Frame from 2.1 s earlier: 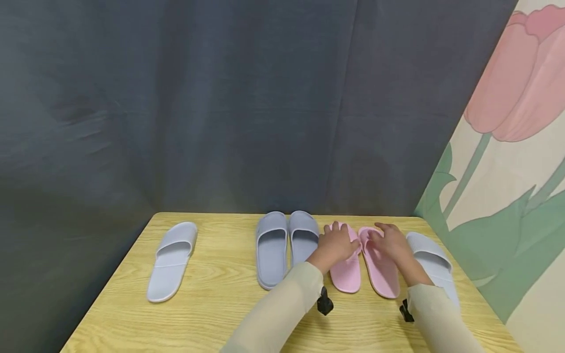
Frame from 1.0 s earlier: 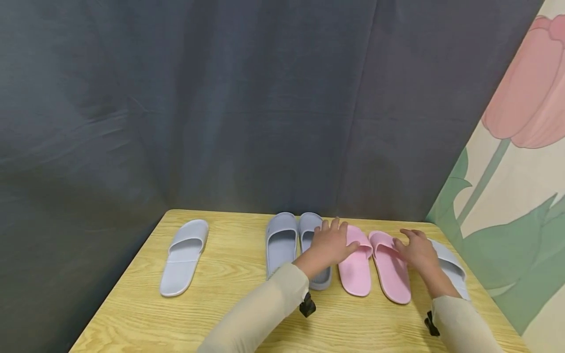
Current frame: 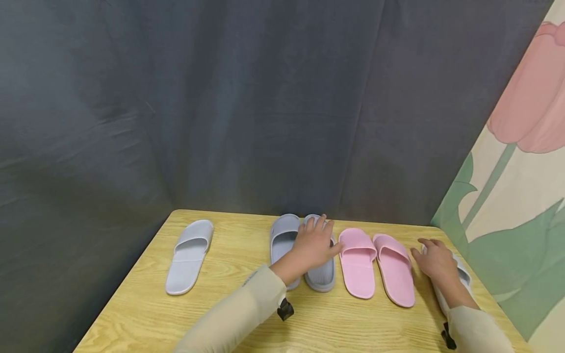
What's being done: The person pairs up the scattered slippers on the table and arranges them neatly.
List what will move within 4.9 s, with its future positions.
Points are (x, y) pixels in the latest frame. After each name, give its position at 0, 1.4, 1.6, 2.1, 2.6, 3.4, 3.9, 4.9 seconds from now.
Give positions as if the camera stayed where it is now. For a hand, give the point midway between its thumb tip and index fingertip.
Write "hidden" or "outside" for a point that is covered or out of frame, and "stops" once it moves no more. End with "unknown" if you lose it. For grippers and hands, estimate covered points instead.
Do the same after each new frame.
white slipper: (456, 282) (456, 282) (456, 282) (456, 282) (456, 282) (456, 282) (451, 281) (440, 279)
left hand: (344, 233) (298, 234) (292, 234) (272, 234) (245, 228) (222, 230) (217, 231) (214, 232)
right hand: (423, 245) (436, 251) stops

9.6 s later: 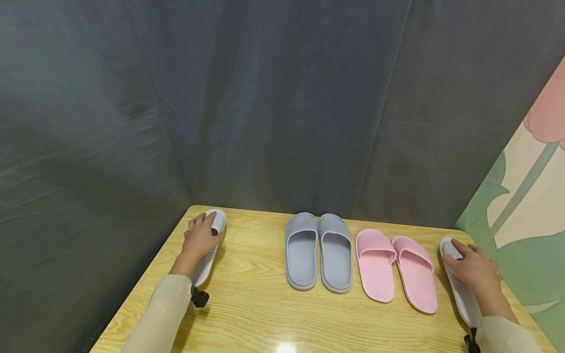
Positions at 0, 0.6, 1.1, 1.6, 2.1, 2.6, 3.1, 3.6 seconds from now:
white slipper: (464, 282) (464, 280) (462, 275) (457, 273) (449, 269) (437, 264) (428, 259) (418, 255)
right hand: (457, 246) (457, 242) (455, 238) (450, 235) (442, 231) (428, 227) (420, 223) (411, 220)

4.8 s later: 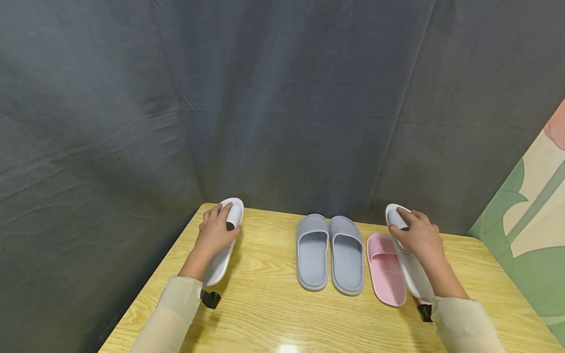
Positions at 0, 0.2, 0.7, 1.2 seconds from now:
white slipper: hidden (406, 252) (396, 249) (387, 246)

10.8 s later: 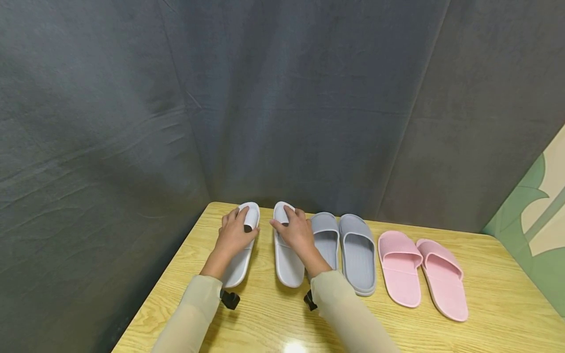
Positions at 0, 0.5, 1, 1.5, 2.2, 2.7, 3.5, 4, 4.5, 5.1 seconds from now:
white slipper: (240, 245) (242, 246) (243, 247) (244, 247) (246, 248) (247, 249) stops
right hand: (285, 213) (284, 214) (284, 215) (283, 216) (282, 220) (282, 220) (282, 220) (281, 221) stops

